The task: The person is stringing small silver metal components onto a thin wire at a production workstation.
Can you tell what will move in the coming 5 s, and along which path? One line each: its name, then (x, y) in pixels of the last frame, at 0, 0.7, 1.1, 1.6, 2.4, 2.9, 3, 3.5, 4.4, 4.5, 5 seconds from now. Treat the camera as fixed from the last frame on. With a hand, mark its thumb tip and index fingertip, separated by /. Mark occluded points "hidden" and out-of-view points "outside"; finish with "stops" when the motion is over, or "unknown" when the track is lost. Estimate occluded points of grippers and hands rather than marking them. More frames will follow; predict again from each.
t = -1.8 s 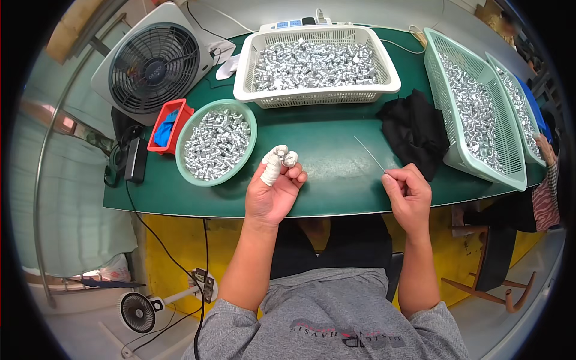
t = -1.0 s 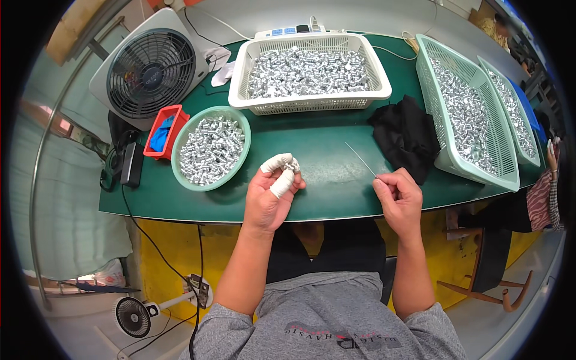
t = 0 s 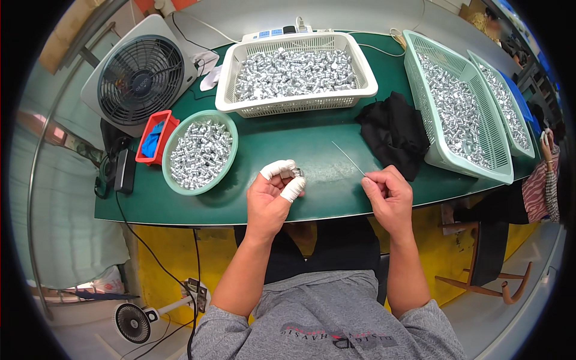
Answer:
thin metal wire tool: (348, 158) (348, 161) (350, 160) (351, 160) (333, 185) (325, 188) (327, 188) (331, 190) (329, 195) (327, 197) (329, 191)
small silver metal component: hidden hidden hidden hidden (298, 165) (302, 167) (302, 167) (307, 170) (313, 181) (312, 180) (295, 168)
left hand: (300, 182)/(293, 165) (130, 343)/(98, 253) (119, 263)/(95, 206) (210, 153)/(206, 146) (293, 172)/(296, 164) (295, 177)/(296, 165) (295, 177)/(296, 166) (300, 181)/(299, 167) (308, 189)/(313, 179) (307, 189)/(312, 179) (282, 168)/(294, 161)
right hand: (366, 182)/(369, 182) (366, 183)/(368, 182) (367, 182)/(369, 182) (368, 182)/(369, 182) (351, 207)/(350, 206) (346, 210)/(345, 208) (347, 209)/(346, 208) (352, 211)/(352, 210) (343, 212)/(345, 207) (344, 210)/(345, 205) (347, 213)/(348, 210)

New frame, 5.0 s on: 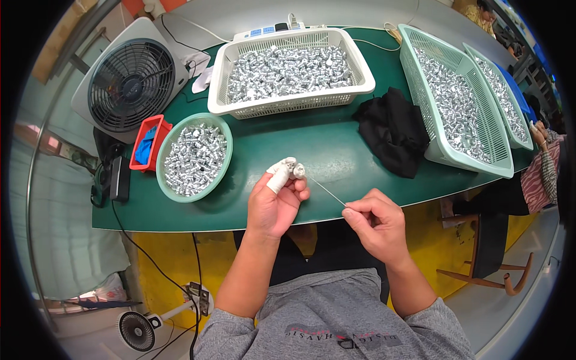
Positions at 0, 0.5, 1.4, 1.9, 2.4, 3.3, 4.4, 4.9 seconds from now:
thin metal wire tool: (328, 192) (322, 192) (333, 197) (331, 208) (318, 195) (314, 195) (327, 199) (329, 199)
small silver metal component: (293, 168) (295, 172) (316, 187) (317, 199) (280, 168) (284, 173) (305, 184) (307, 184)
left hand: (280, 169)/(291, 161) (280, 170)/(299, 168) (314, 187)/(315, 190) (309, 197)/(312, 193) (268, 170)/(280, 160) (274, 176)/(286, 164) (300, 189)/(304, 178) (303, 190)/(307, 179)
right hand: (348, 213)/(349, 210) (341, 213)/(343, 214) (347, 219)/(349, 215) (349, 221)/(349, 222) (340, 219)/(343, 214) (336, 214)/(340, 213) (348, 215)/(348, 217) (350, 217)/(351, 219)

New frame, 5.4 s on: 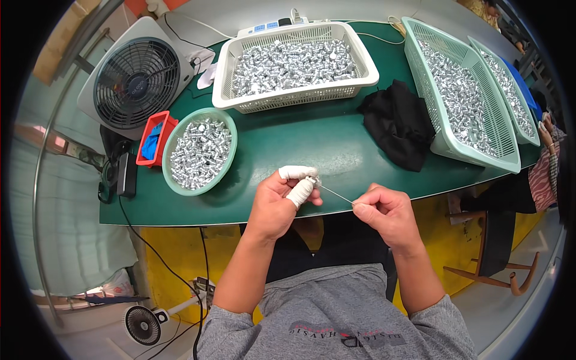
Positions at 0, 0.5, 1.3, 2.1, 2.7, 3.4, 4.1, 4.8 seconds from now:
thin metal wire tool: (336, 193) (353, 158) (349, 149) (350, 150) (350, 149) (356, 142) (352, 144) (344, 172)
small silver metal component: (314, 180) (303, 171) (295, 163) (296, 164) (288, 160) hidden hidden hidden
left hand: (310, 185)/(313, 176) (296, 172)/(298, 162) (290, 172)/(290, 157) (296, 174)/(290, 158) (283, 168)/(287, 154) (266, 122)/(258, 99) (188, 164)/(197, 150) (286, 169)/(293, 156)
right hand: (356, 209)/(357, 210) (374, 181)/(374, 181) (368, 171)/(369, 170) (369, 172)/(371, 170) (369, 171)/(371, 170) (377, 168)/(375, 164) (373, 169)/(372, 165) (366, 190)/(364, 187)

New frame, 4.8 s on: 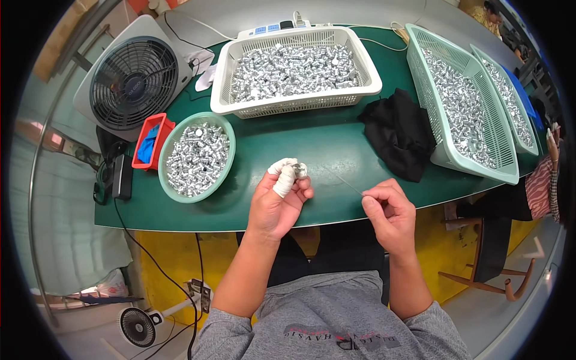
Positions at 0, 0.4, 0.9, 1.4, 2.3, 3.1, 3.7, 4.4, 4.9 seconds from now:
thin metal wire tool: (345, 182) (324, 189) (324, 188) (328, 190) (336, 191) (324, 192) (332, 193) (333, 205) (320, 195)
small silver metal component: (297, 168) (293, 166) (297, 167) (305, 175) (294, 166) (296, 173) (313, 181) (318, 197) (282, 168)
left hand: (287, 177)/(293, 165) (281, 171)/(292, 162) (284, 170)/(298, 165) (295, 175)/(305, 169) (282, 168)/(291, 157) (287, 171)/(299, 164) (301, 178)/(311, 178) (312, 195)/(314, 192) (272, 171)/(280, 159)
right hand: (366, 200)/(364, 197) (347, 210)/(345, 207) (347, 209)/(347, 207) (349, 211)/(349, 209) (354, 212)/(354, 211) (345, 213)/(346, 215) (350, 209)/(350, 209) (359, 214)/(358, 216) (346, 217)/(348, 218)

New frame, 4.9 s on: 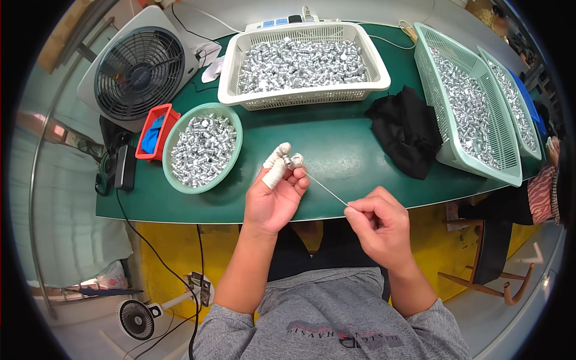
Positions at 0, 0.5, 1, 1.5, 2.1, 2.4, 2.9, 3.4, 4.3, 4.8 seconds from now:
thin metal wire tool: (326, 189) (319, 186) (331, 193) (330, 193) (331, 193) (358, 158) (357, 160) stops
small silver metal component: (288, 161) (292, 163) (308, 174) (308, 176) (308, 176) (309, 175) (309, 173) stops
left hand: (278, 164)/(286, 152) (280, 166)/(294, 155) (302, 180)/(305, 167) (304, 181)/(305, 169) (303, 179)/(304, 166) (298, 163)/(298, 153) (292, 165)/(292, 156) (314, 184)/(304, 164) (310, 179)/(302, 159) (305, 179)/(303, 160)
right hand: (351, 212)/(353, 212) (343, 210)/(345, 211) (352, 214)/(355, 216) (351, 211)/(351, 214) (354, 209)/(354, 210) (377, 184)/(377, 186) (376, 184)/(377, 186) (373, 180)/(374, 180) unknown

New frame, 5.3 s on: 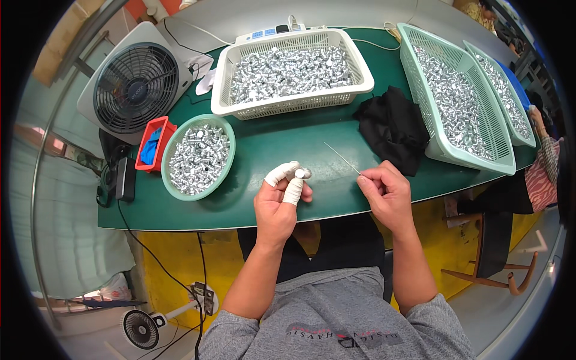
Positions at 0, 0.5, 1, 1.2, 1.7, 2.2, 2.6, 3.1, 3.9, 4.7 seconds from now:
thin metal wire tool: (344, 160) (347, 160) (342, 160) (343, 161) (340, 156) (340, 165) (333, 174) (323, 184) (330, 193) (338, 191)
small silver metal component: hidden hidden hidden hidden (259, 147) (296, 160) (292, 163) (294, 166) (307, 182) (286, 167)
left hand: (298, 182)/(297, 167) (226, 109)/(214, 93) (217, 158)/(211, 151) (224, 158)/(214, 159) (253, 155)/(252, 143) (287, 166)/(292, 154) (282, 167)/(288, 156) (285, 169)/(291, 160) (301, 186)/(304, 176) (285, 173)/(290, 164)

